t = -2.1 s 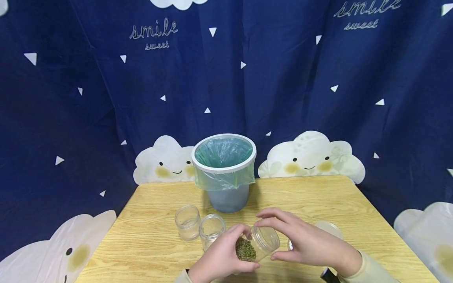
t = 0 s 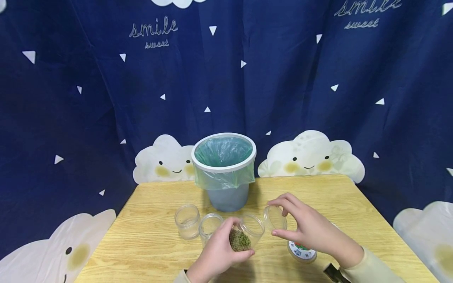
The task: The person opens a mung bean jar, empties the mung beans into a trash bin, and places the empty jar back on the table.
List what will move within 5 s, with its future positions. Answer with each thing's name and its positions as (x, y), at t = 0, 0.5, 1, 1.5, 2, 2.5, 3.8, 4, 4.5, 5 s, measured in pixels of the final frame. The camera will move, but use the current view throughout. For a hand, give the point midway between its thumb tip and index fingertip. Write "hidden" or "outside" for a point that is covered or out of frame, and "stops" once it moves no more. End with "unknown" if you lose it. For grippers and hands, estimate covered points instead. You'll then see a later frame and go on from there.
clear plastic jar lid: (275, 219) (284, 212) (293, 219) (297, 220) (298, 221) stops
right hand: (271, 219) (280, 211) (289, 217) (293, 219) (294, 221) (295, 222) (295, 215) (295, 210) (293, 205) (289, 192)

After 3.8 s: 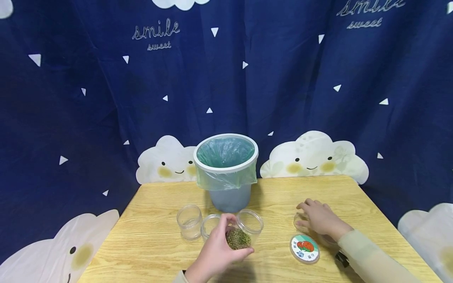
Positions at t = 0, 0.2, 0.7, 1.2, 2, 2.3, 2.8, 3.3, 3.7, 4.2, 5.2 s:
clear plastic mung bean jar: (243, 231) (243, 230) (243, 231) (244, 232) (245, 232) (246, 233) (247, 233) (247, 234) (247, 235) (239, 223) (222, 198)
right hand: (298, 216) (297, 211) (296, 206) (292, 193) (275, 175) (269, 168) (257, 165) (253, 161) stops

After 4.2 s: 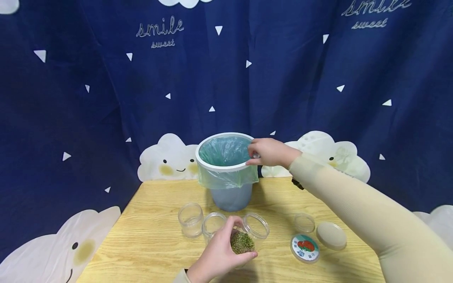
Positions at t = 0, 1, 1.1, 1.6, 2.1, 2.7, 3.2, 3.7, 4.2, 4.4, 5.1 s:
clear plastic mung bean jar: (241, 222) (225, 196) (219, 189) (209, 164) (205, 153) stops

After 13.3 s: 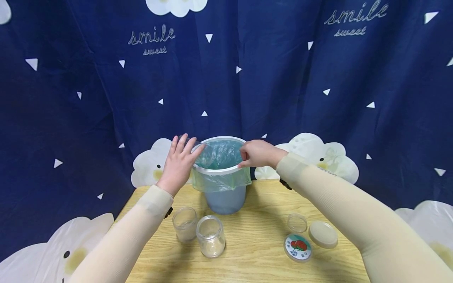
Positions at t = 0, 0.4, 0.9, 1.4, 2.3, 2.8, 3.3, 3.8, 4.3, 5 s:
clear plastic mung bean jar: (197, 153) (198, 151) (199, 150) (201, 150) (215, 172) (224, 189) (235, 211) (245, 228) (246, 236) (245, 240)
left hand: (198, 150) (198, 152) (198, 151) (199, 154) (217, 174) (227, 190) (238, 212) (249, 229) (248, 235) (247, 239)
right hand: (245, 165) (244, 165) (245, 165) (252, 162) (272, 176) (273, 189) (276, 205) (276, 217) (274, 229) (270, 237)

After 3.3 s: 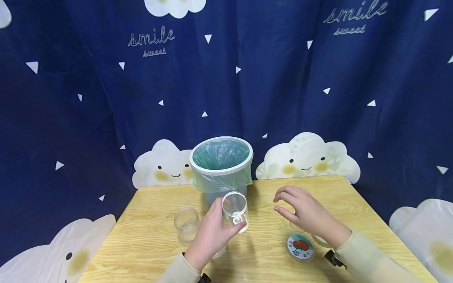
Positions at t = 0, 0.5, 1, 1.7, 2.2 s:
clear plastic mung bean jar: (236, 211) (246, 228) (247, 237) (246, 240) (245, 241)
left hand: (239, 212) (250, 229) (250, 235) (248, 239) (246, 237)
right hand: (276, 205) (277, 217) (275, 229) (271, 237) (271, 239)

